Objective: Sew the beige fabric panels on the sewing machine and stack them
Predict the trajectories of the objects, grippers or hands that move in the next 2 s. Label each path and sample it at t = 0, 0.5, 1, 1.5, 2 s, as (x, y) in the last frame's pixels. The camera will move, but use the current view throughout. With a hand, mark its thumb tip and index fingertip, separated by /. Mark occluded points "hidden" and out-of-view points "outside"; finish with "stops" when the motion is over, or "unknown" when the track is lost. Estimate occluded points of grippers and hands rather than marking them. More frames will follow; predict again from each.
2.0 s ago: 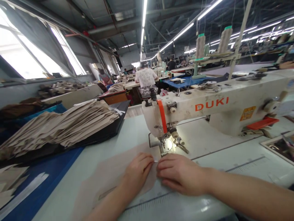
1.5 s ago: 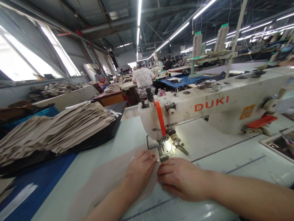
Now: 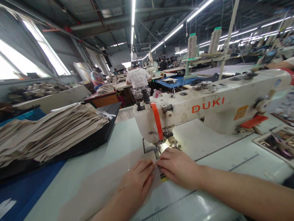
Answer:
beige fabric panel with zipper: (113, 189) (118, 190) (122, 175) (123, 170) (123, 171)
small white label: (130, 170) (134, 170) (138, 158) stops
left hand: (150, 173)/(156, 167) (155, 175)/(159, 164) (157, 163)/(161, 155) stops
right hand: (160, 171)/(158, 169) (162, 166)/(163, 167) (163, 159)/(165, 160) (163, 157)/(165, 159) (164, 157)/(168, 161)

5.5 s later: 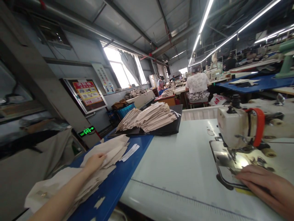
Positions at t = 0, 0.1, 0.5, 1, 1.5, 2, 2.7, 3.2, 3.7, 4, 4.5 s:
beige fabric panel with zipper: (106, 150) (109, 148) (125, 140) (189, 177) (186, 173) (191, 176) (191, 176) (191, 176) (187, 173) (188, 171) (184, 166)
small white label: hidden hidden hidden hidden hidden hidden (137, 148) (137, 149) (136, 150) (198, 163) (221, 168)
right hand: (241, 180)/(235, 184) (241, 180)/(235, 184) (241, 179)/(236, 185) (242, 174)/(239, 182) (239, 195)/(226, 186) (238, 188)/(225, 180) (239, 188)/(227, 182) (240, 189)/(228, 182) (243, 191)/(227, 185) (242, 202)/(229, 196) (239, 196)/(234, 191)

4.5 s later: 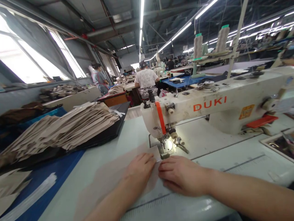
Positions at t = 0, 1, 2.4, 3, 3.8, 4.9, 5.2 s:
beige fabric panel with zipper: (119, 181) (125, 175) (122, 174) (122, 176) (127, 171) (128, 164) (130, 163)
small white label: (155, 162) (136, 157) hidden hidden (143, 157) hidden hidden
left hand: (149, 164)/(156, 164) (151, 158)/(157, 160) (148, 163)/(159, 159) (155, 167)/(160, 160) (160, 164)/(163, 156) (161, 156)/(164, 149) (161, 156)/(165, 149)
right hand: (164, 185)/(162, 182) (163, 185)/(163, 182) (162, 179)/(163, 180) (163, 163)/(163, 162) (166, 156)/(167, 158) (167, 152)/(169, 155) (167, 152)/(169, 155)

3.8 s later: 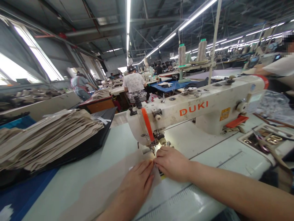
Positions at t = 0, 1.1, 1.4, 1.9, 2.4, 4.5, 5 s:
beige fabric panel with zipper: (113, 188) (114, 179) (117, 177) (114, 181) (114, 179) outside hidden
left hand: (150, 174)/(153, 164) (151, 165)/(154, 157) (151, 165)/(155, 157) (151, 165)/(155, 159) (151, 163)/(154, 157) outside unknown
right hand: (156, 165)/(157, 166) (157, 160)/(159, 162) (157, 160)/(159, 162) (158, 162)/(161, 164) (158, 162)/(160, 163) (154, 178)/(154, 186) (155, 178)/(155, 185)

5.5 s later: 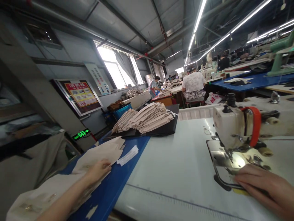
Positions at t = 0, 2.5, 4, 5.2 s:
beige fabric panel with zipper: (99, 155) (80, 142) (182, 174) (189, 175)

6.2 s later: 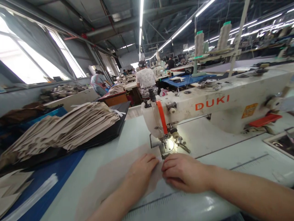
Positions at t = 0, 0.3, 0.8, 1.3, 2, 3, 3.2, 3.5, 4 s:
beige fabric panel with zipper: (123, 179) (122, 179) (123, 175) (124, 174) (123, 177) (130, 168) (130, 167) (131, 164) (132, 163)
small white label: (161, 161) (160, 161) (137, 159) (136, 159) (137, 160) (145, 154) (145, 152) stops
left hand: (149, 165)/(159, 165) (152, 163)/(159, 166) (152, 159)/(158, 163) (151, 160)/(159, 162) (154, 163)/(160, 161) (163, 158)/(166, 152) (163, 156)/(166, 151) stops
right hand: (168, 181)/(166, 185) (167, 182)/(165, 185) (167, 184)/(165, 185) (167, 184)/(166, 185) (165, 165)/(163, 164) (167, 154)/(169, 155) stops

